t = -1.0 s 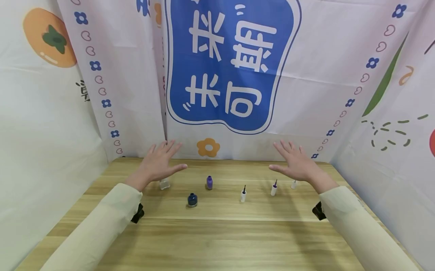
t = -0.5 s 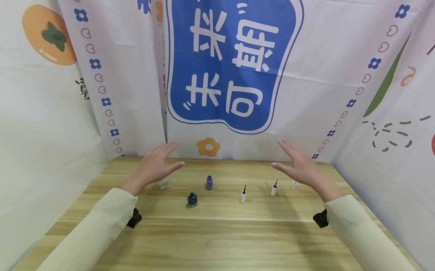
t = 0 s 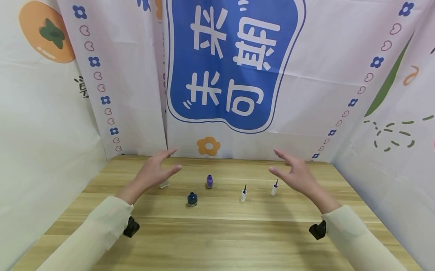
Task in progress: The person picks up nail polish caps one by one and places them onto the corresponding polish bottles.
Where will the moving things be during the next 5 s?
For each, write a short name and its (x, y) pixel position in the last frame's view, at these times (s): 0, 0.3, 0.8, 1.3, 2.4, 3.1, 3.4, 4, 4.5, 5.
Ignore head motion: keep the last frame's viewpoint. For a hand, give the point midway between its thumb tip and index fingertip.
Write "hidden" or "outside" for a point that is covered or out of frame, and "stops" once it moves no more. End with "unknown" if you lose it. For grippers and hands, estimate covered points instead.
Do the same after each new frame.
dark blue nail polish bottle: (192, 199) (192, 199) (192, 199) (192, 199) (192, 199) (193, 199) (193, 198) (192, 197) (193, 194) (198, 192)
white nail polish cap with dark brush: (244, 196) (244, 196) (244, 196) (244, 196) (244, 196) (244, 195) (244, 195) (244, 195) (246, 189) (247, 185)
left hand: (174, 158) (174, 163) (178, 176) (183, 185) (187, 196) (187, 198) (187, 198) (186, 197) (187, 194) (192, 190)
right hand: (266, 159) (261, 164) (253, 174) (247, 183) (238, 193) (235, 195) (236, 196) (237, 196) (239, 191) (238, 187)

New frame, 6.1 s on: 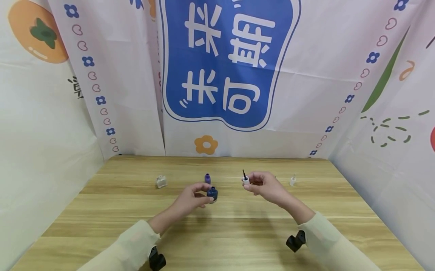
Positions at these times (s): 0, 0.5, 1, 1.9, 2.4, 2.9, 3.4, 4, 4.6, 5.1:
dark blue nail polish bottle: (212, 194) (216, 192) (221, 193) (222, 195) (224, 195) (226, 197) (228, 197) stops
white nail polish cap with dark brush: (246, 182) (245, 184) (244, 185) (242, 186) (240, 185) (234, 184) (231, 185) stops
left hand: (207, 194) (212, 191) (217, 194) (219, 195) (221, 196) (222, 196) stops
right hand: (238, 185) (236, 187) (234, 189) (232, 190) (230, 188) (226, 187) (223, 189) stops

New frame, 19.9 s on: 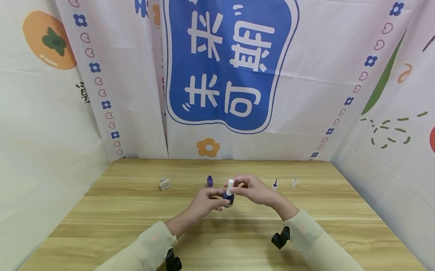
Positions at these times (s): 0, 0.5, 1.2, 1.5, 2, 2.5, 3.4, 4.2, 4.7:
dark blue nail polish bottle: (228, 199) (228, 199) (228, 199) (227, 198) (228, 196) (232, 192) (237, 191) (237, 193) (237, 195)
white nail polish cap with dark brush: (230, 187) (230, 186) (229, 186) (228, 186) (230, 184) (234, 180) (239, 181) (238, 183) (238, 184)
left hand: (224, 197) (224, 197) (224, 197) (223, 197) (223, 194) (227, 190) (232, 190) stops
right hand: (221, 188) (223, 189) (223, 189) (222, 189) (223, 187) (226, 183) (232, 184) (232, 186) (232, 187)

